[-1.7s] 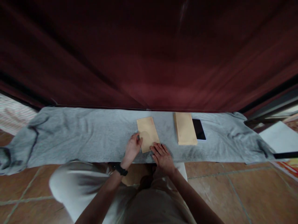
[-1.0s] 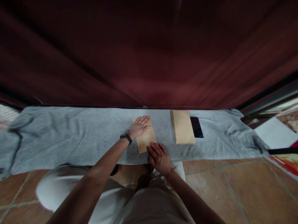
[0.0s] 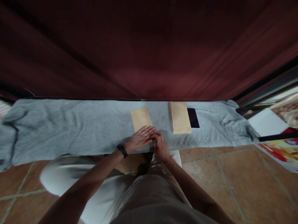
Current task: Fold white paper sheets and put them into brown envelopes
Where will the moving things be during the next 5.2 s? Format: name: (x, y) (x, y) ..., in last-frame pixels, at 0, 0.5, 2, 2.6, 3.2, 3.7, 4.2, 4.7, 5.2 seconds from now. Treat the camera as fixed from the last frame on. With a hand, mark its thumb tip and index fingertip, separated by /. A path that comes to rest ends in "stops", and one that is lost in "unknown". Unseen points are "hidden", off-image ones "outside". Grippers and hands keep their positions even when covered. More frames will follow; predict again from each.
brown envelope: (142, 125) (143, 126) (135, 107) (146, 123) (147, 124) (147, 125) (147, 125) (146, 125) (148, 122)
left hand: (152, 141)/(155, 132) (153, 151)/(156, 139) (131, 120)/(130, 119) (143, 135)/(138, 134) (142, 138)/(138, 132) (151, 127)/(152, 120) (153, 121)/(154, 113) (153, 124)/(156, 117) (147, 140)/(152, 134)
right hand: (156, 142)/(152, 135) (157, 142)/(153, 133) (151, 130)/(147, 130) (152, 135)/(153, 136) (148, 145)/(146, 137) (147, 147)/(146, 137) (147, 147)/(146, 137) (147, 147)/(146, 137) (149, 148)/(149, 139)

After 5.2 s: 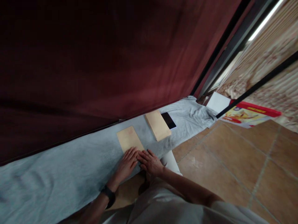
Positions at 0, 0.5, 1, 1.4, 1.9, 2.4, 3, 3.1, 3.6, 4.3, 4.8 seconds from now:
left hand: (136, 160)/(139, 151) (132, 172)/(136, 161) (132, 175)/(133, 163) (130, 176)/(131, 163) (138, 172)/(137, 161) (135, 143)/(134, 134) (139, 145)/(139, 136) (139, 147)/(141, 139) (140, 167)/(139, 154) (135, 173)/(134, 160) (135, 172)/(134, 160)
right hand: (141, 167)/(137, 158) (145, 166)/(141, 157) (138, 172)/(133, 162) (144, 168)/(139, 159) (142, 168)/(136, 159) (143, 169)/(137, 160) (143, 169)/(137, 160) (143, 169)/(137, 160) (142, 169)/(138, 160) (142, 158)/(140, 151) (143, 154)/(142, 150)

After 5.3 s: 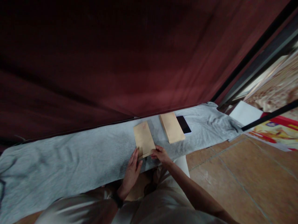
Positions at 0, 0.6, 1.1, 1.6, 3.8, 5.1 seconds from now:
brown envelope: (145, 140) (145, 139) (146, 140) (152, 134) (142, 140) (146, 142)
left hand: (141, 161)/(139, 151) (148, 154)/(146, 153) (149, 153)/(147, 154) (144, 145)/(146, 144) (155, 150)/(156, 142) (145, 153)/(144, 154)
right hand: (150, 149)/(150, 150) (152, 149)/(153, 151) (159, 153)/(156, 146) (161, 148)/(155, 141) (155, 147)/(156, 151) (152, 151)/(155, 155)

